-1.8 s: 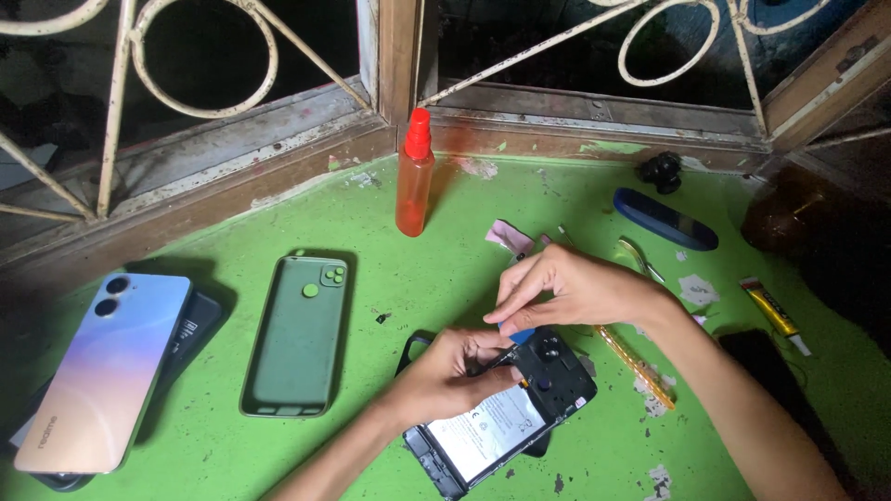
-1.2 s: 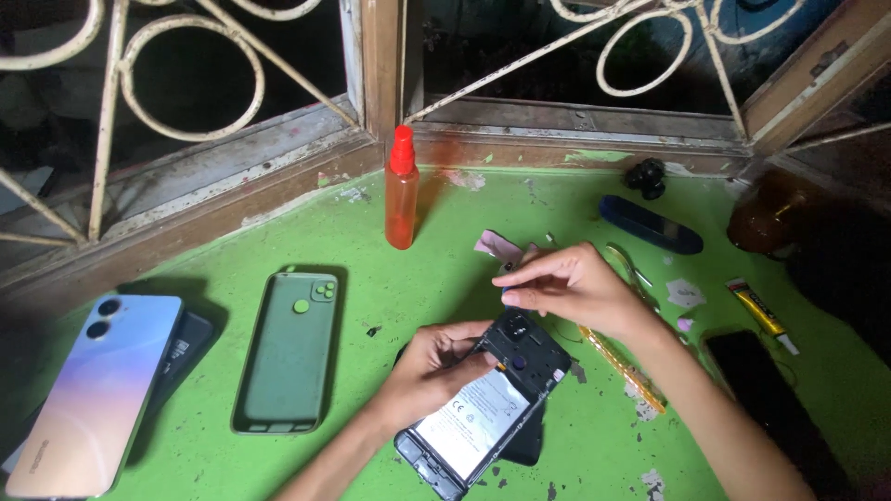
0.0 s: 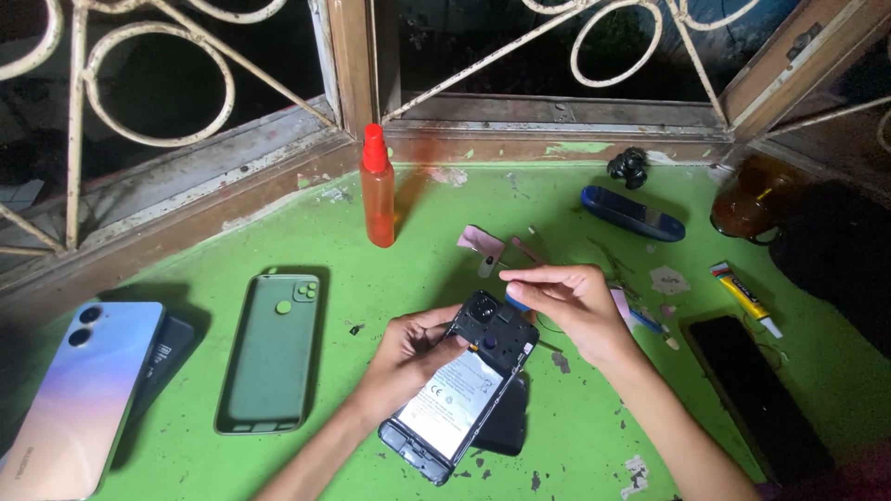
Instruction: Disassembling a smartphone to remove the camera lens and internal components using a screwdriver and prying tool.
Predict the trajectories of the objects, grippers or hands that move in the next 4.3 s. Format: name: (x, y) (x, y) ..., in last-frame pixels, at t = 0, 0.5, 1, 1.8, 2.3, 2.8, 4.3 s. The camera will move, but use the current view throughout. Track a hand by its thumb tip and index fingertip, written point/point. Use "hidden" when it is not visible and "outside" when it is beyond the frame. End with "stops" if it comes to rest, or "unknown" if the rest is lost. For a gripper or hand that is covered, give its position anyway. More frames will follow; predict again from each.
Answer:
opened smartphone with exposed battery: (459, 384) (458, 382) (456, 382) (455, 379) (449, 377) (438, 358) (421, 342)
black motherboard cover with camera lens: (496, 330) (493, 327) (490, 325) (488, 323) (484, 335) (466, 316) (511, 272)
small round fingerprint sensor: (490, 341) (489, 341) (486, 339) (484, 337) hidden hidden (436, 298)
left hand: (471, 349)/(484, 311) (471, 346)/(482, 304) (468, 344)/(478, 304) (469, 344)/(476, 303) (466, 338)/(470, 302) (448, 319)/(449, 286) (435, 307)/(429, 282)
right hand: (511, 298)/(503, 272) (517, 297)/(512, 270) (516, 298)/(511, 272) (522, 298)/(513, 278) (512, 283)/(503, 268) (517, 276)/(493, 286) (529, 272)/(528, 259)

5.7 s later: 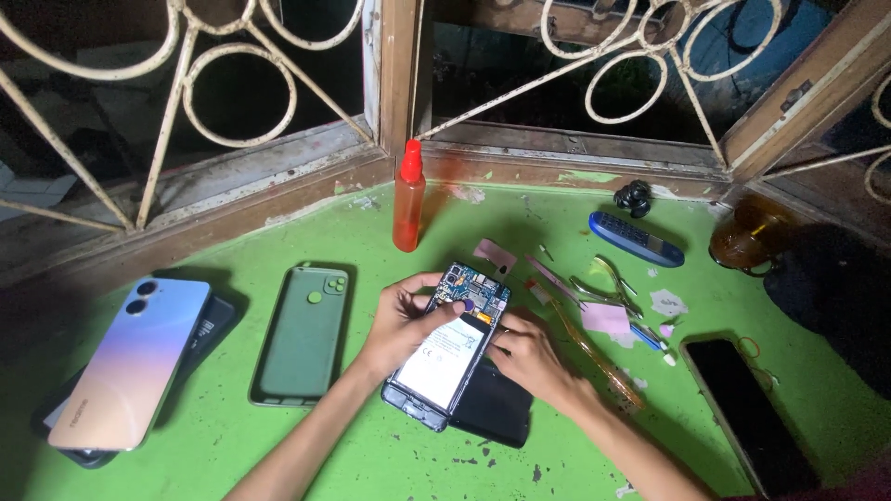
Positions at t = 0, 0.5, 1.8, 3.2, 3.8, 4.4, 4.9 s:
opened smartphone with exposed battery: (447, 345) (441, 336) (411, 293) (377, 294) (370, 289) (365, 286) (364, 284)
black motherboard cover with camera lens: hidden hidden (481, 325) (438, 280) (426, 296) stops
black phone back cover: (484, 404) (484, 404) (484, 404) (484, 404) (455, 394) (478, 351) (483, 352)
small round fingerprint sensor: (469, 305) (458, 295) (423, 247) (384, 249) (377, 245) (372, 241) (370, 241)
left hand: (465, 310)/(460, 282) (455, 301)/(449, 274) (422, 252)/(412, 235) (381, 254)/(377, 238) (372, 255)/(374, 238) (368, 248)/(362, 230) (368, 249)/(362, 230)
right hand: (484, 339)/(487, 352) (518, 320)/(499, 317) (499, 335)/(492, 319) (452, 302)/(447, 290) (482, 472)/(487, 350) (511, 403)/(514, 302) (517, 403)/(503, 315)

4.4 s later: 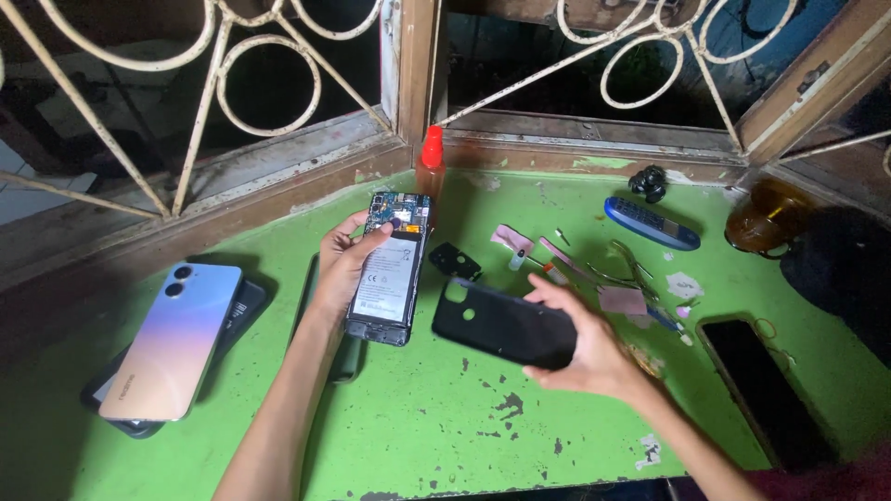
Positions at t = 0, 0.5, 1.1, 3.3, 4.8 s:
opened smartphone with exposed battery: (390, 267) (388, 266) (387, 265) (422, 289) (463, 325)
black phone back cover: (504, 324) (508, 325) (479, 371) (500, 378) (500, 378)
small round fingerprint sensor: (395, 224) (394, 224) (393, 223) (439, 249) (485, 287)
left hand: (393, 231)/(386, 214) (393, 231)/(386, 214) (390, 233)/(390, 215) (439, 253)/(430, 232) (486, 302)/(478, 313)
right hand: (531, 380)/(533, 283) (538, 379)/(523, 295) (511, 419)/(494, 329) (757, 461)/(771, 453) (518, 289)/(512, 268)

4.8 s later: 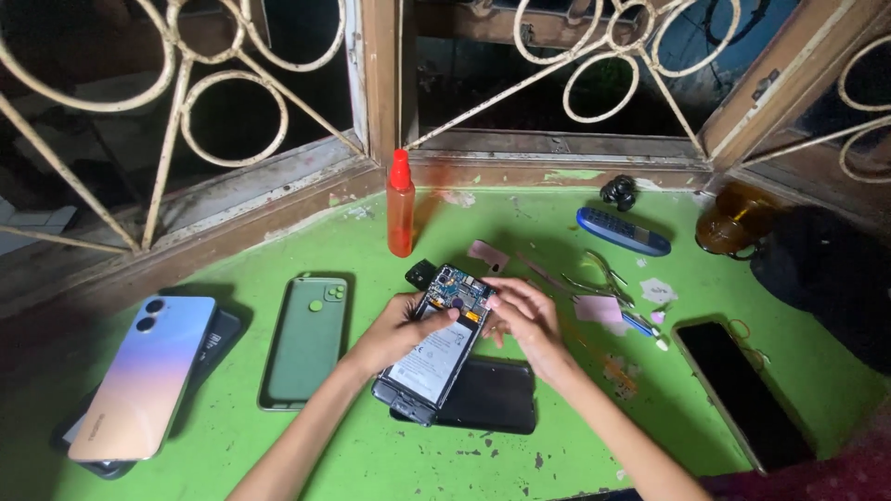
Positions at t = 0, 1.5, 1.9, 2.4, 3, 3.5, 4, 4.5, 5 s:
opened smartphone with exposed battery: (439, 342) (426, 345) (428, 347) (426, 350) (430, 360) (429, 360) (426, 354) (420, 342) (421, 333)
small round fingerprint sensor: (458, 303) (449, 306) (452, 306) (450, 312) (454, 323) (453, 317) (496, 383) (464, 400) (465, 400)
left hand: (459, 318)/(453, 329) (457, 339)/(457, 322) (458, 343)/(460, 324) (455, 344)/(457, 325) (456, 353)/(459, 337) (457, 354)/(458, 338) (456, 349)/(459, 333) (445, 334)/(449, 319) (446, 306)/(443, 308)
right hand: (491, 303)/(486, 282) (460, 312)/(459, 306) (461, 307)/(456, 302) (456, 316)/(455, 311) (465, 334)/(470, 330) (465, 320)/(469, 320) (505, 389)/(497, 387) (468, 405)/(459, 393) (532, 342)/(524, 332)

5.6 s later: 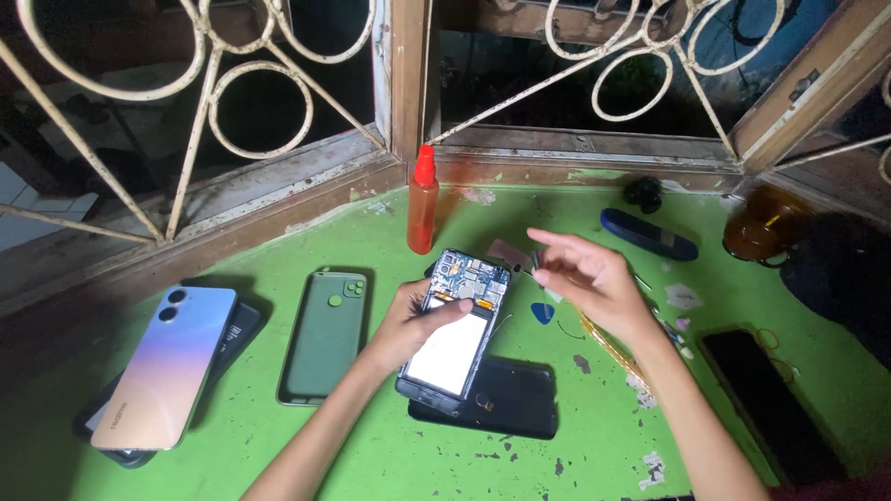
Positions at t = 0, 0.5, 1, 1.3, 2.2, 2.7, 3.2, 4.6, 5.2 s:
opened smartphone with exposed battery: (454, 331) (460, 323) (465, 326) (466, 326) (467, 331) (468, 335) (471, 334) stops
small black screwdriver: (535, 264) (513, 246) (523, 264) (516, 264) (553, 260) (527, 259) (536, 256) (570, 242) (566, 239)
left hand: (480, 304)/(470, 311) (478, 299)/(469, 309) (489, 299)/(478, 311) (487, 303)/(473, 319) (487, 302)/(485, 302) (493, 297)/(485, 314) (473, 288)/(478, 315) (494, 308)/(492, 314) (492, 307)/(492, 313)
right hand: (541, 279)/(531, 248) (528, 259)/(528, 246) (541, 294)/(549, 286) (532, 296)/(540, 290) (576, 282)/(572, 261) (506, 286)/(506, 286) (504, 284)/(506, 286) (579, 239)/(541, 227) (573, 256)/(550, 241)

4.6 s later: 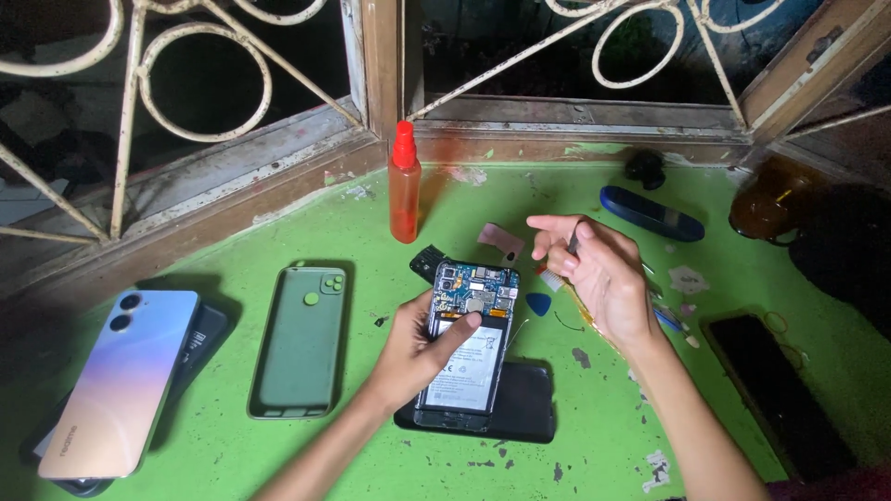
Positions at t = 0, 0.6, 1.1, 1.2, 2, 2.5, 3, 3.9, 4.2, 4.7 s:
small black screwdriver: (572, 246) (570, 251) (551, 277) (547, 281) (539, 285) (537, 285) (526, 292) (516, 284) (514, 283) (528, 284)
right hand: (579, 229)/(536, 215) (572, 250)/(546, 233) (563, 281)/(556, 266) (557, 283)/(551, 271) (547, 286)/(540, 273) (549, 285)/(543, 275) (536, 291)/(521, 280) (526, 297)/(530, 301) (528, 295)/(530, 285) (523, 293)/(546, 283)

